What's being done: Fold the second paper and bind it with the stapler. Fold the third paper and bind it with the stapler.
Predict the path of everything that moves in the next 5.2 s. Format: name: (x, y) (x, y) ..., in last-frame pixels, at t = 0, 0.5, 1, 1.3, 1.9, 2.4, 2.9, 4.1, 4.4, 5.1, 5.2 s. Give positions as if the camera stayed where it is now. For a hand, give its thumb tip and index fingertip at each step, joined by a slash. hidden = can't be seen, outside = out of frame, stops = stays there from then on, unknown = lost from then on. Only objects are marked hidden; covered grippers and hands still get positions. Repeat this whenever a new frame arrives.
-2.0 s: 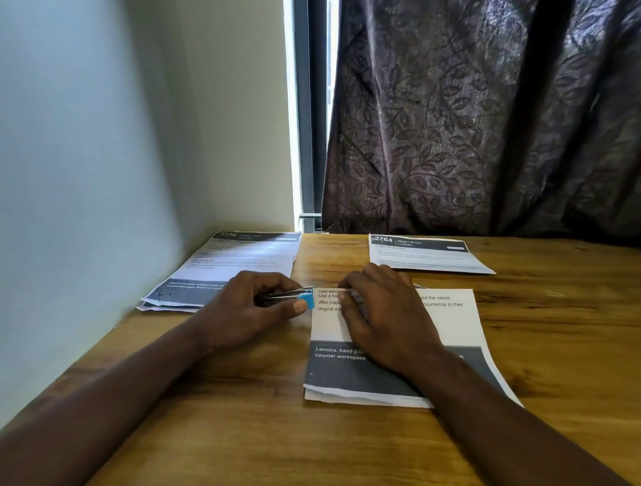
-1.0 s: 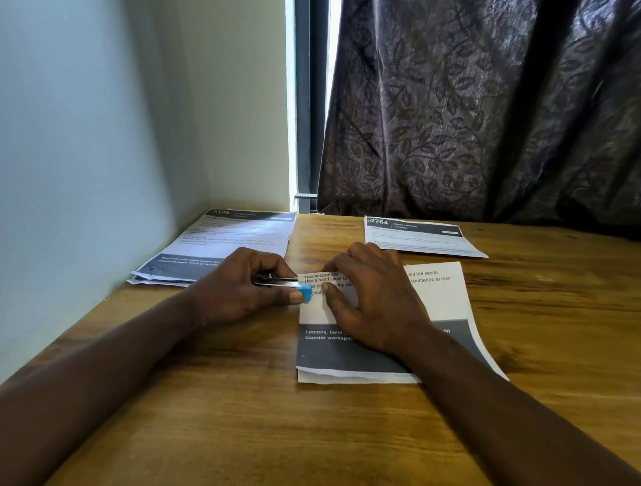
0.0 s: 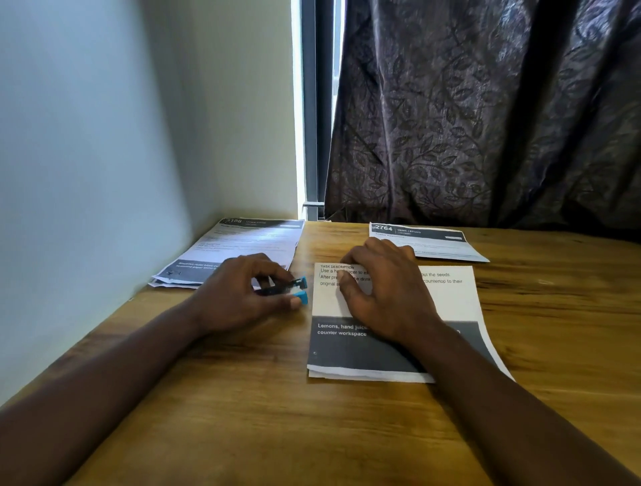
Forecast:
printed paper with 'Lemons' text: (399, 321) (436, 299) (437, 211) (424, 229) (421, 241) stops
printed paper with 'Blackout roller blind' text: (235, 248) (235, 248) (235, 248) (235, 248) (235, 248) (235, 248) (235, 248) (240, 254) (243, 256) (259, 246) (257, 234)
left hand: (297, 298)/(296, 278) (351, 298)/(346, 307) (385, 206)/(389, 216) (380, 227)/(376, 229) (385, 236)/(377, 232) (374, 243)/(371, 233) (383, 243)/(374, 239) (240, 256)/(223, 245) (244, 261)/(224, 250) (233, 234)/(201, 201) (229, 228)/(190, 189)
right hand: (340, 273)/(343, 266) (394, 237)/(408, 200) (487, 229)/(500, 219) (469, 234)/(476, 226) (456, 253)/(464, 252) (444, 265)/(456, 259) (456, 261)/(453, 255) (298, 245)/(297, 252) (278, 239)/(302, 235) (297, 205)/(301, 196) (301, 190)/(307, 174)

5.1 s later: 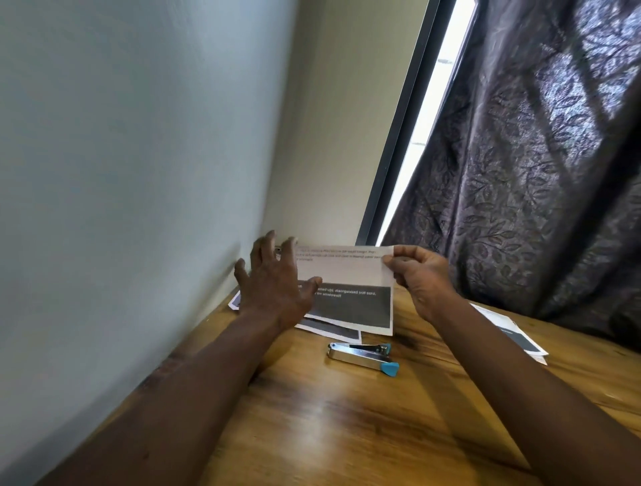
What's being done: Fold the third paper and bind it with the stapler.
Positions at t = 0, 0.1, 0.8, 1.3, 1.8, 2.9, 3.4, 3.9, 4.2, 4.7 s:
printed paper with 'Blackout roller blind' text: (325, 288) (331, 277) (483, 365) (506, 466) (499, 460) (508, 452) (509, 451) (495, 443) (498, 446) (489, 457)
left hand: (319, 274)/(292, 233) (318, 268)/(290, 221) (423, 279)/(409, 287) (449, 396)/(456, 379) (517, 425)/(496, 390) (514, 464)/(493, 395) (530, 474)/(493, 392) (525, 469)/(492, 390) (527, 466)/(491, 390) (443, 368)/(425, 344)
right hand: (385, 260)/(390, 253) (399, 249)/(408, 235) (607, 323)/(598, 320) (570, 431)/(566, 414) (538, 460)/(517, 404) (516, 474)/(495, 411) outside/(600, 448) (509, 437)/(510, 397) (486, 379)/(479, 366) (436, 370)/(441, 379)

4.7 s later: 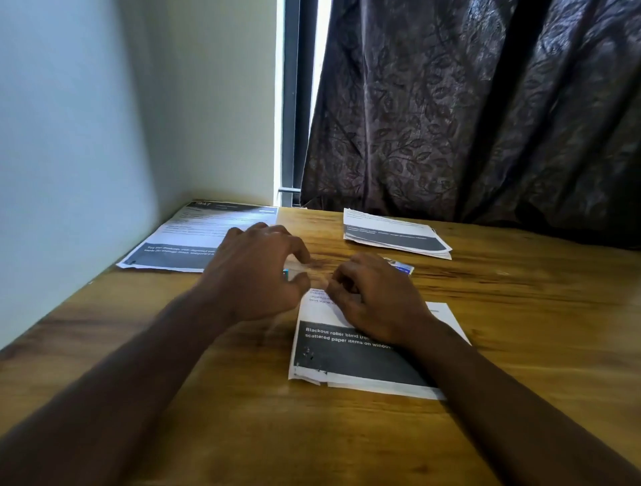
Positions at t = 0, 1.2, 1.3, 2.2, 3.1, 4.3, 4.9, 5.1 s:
silver stapler with blue tip: (284, 274) (281, 279) (283, 281) (278, 286) (269, 279) (255, 290) stops
printed paper with 'Blackout roller blind' text: (379, 343) (380, 331) (380, 331) (373, 334) (381, 328) (424, 180) (412, 213) (405, 223)
left hand: (316, 276)/(312, 260) (287, 283)/(283, 288) (289, 283)/(286, 287) (291, 288)/(294, 290) (284, 284)/(267, 276) (348, 192)/(349, 193) (357, 219)/(361, 203) (350, 224)/(354, 214)
right hand: (324, 280)/(336, 288) (318, 283)/(324, 275) (319, 282)/(325, 274) (313, 291)/(317, 282) (325, 276)/(327, 270) (456, 216)/(462, 210) (440, 232)/(450, 216) (438, 235)/(440, 234)

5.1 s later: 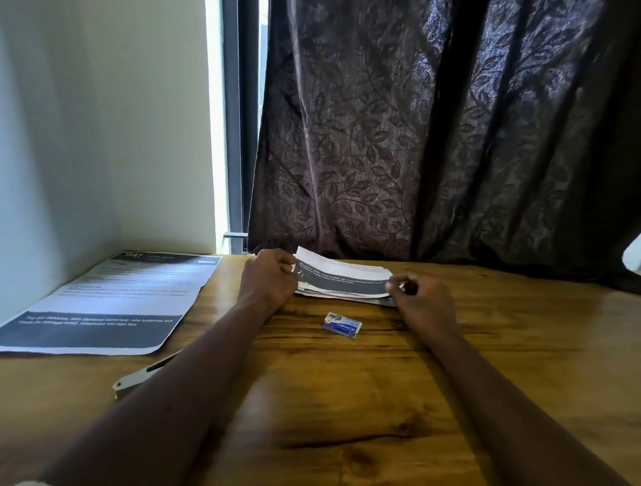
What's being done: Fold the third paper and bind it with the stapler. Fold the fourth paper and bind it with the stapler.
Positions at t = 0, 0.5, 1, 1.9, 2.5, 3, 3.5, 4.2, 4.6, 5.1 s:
printed paper with 'Toy' text: (118, 300) (118, 300) (118, 300) (114, 298) (123, 300) (124, 278) (231, 305) (301, 449) (304, 437) (308, 432)
left hand: (290, 273)/(296, 261) (311, 292)/(303, 271) (313, 285)/(295, 257) (136, 324)/(132, 298) (138, 313)/(129, 291) (84, 240)/(62, 185) (130, 254)/(141, 224) (259, 385)/(283, 365) (339, 422)/(343, 361) (349, 430)/(337, 376)
right hand: (387, 281)/(389, 280) (377, 298)/(382, 288) (364, 280)/(371, 262) (184, 295)/(206, 277) (182, 289)/(189, 287) (175, 222)/(175, 215) (336, 218)/(325, 208) (321, 418)/(325, 362) (323, 420)/(324, 364) (330, 420)/(331, 363)

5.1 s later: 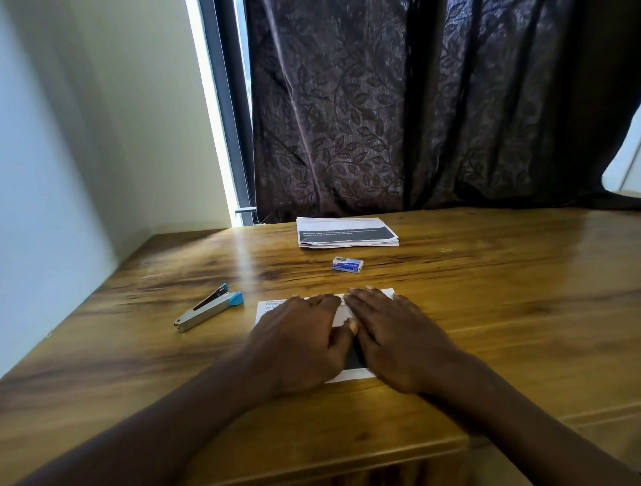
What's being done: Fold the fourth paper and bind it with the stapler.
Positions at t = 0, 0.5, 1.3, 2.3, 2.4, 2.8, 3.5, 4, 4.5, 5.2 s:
silver stapler with blue tip: (207, 310) (207, 310) (207, 310) (225, 294) (229, 286) (231, 293) (236, 304) (233, 307) (236, 309) (219, 304)
left hand: (358, 321)/(347, 294) (332, 342)/(308, 293) (323, 341)/(308, 297) (240, 298)/(240, 280) (242, 291)/(245, 273) (234, 283)/(249, 291) (248, 304)/(262, 289) (246, 308)/(261, 300) (253, 307)/(263, 298) (236, 302)/(238, 280)
right hand: (345, 321)/(342, 288) (345, 318)/(340, 286) (337, 296)/(338, 277) (280, 300)/(289, 290) (280, 299)/(290, 288) (284, 296)/(289, 289) (279, 297)/(282, 286) (281, 301)/(280, 287) (283, 304)/(281, 292) (286, 298)/(285, 288)

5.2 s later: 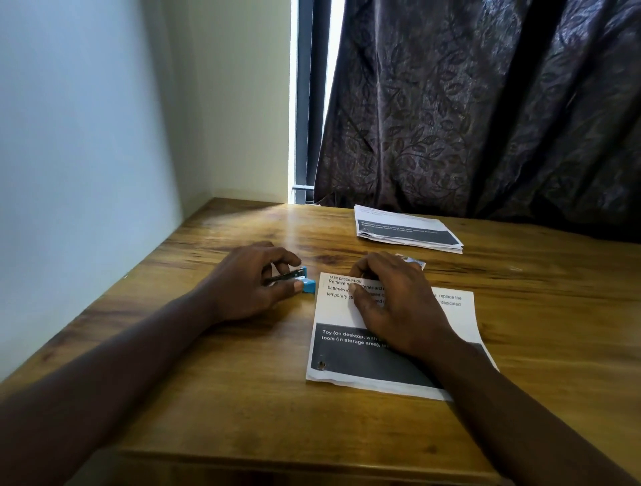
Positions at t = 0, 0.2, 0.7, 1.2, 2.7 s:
silver stapler with blue tip: (287, 281) (289, 279) (319, 272) stops
printed paper with 'Toy' text: (398, 335) (401, 331) (413, 210) (419, 195) (418, 221)
left hand: (302, 282)/(302, 260) (315, 275)/(313, 251) (352, 227)/(362, 223) (375, 206)/(376, 207) (331, 262)/(325, 235)
right hand: (352, 288)/(353, 277) (358, 281)/(359, 268) (449, 179)/(463, 165) (469, 215)/(476, 210) (396, 260)/(408, 234)

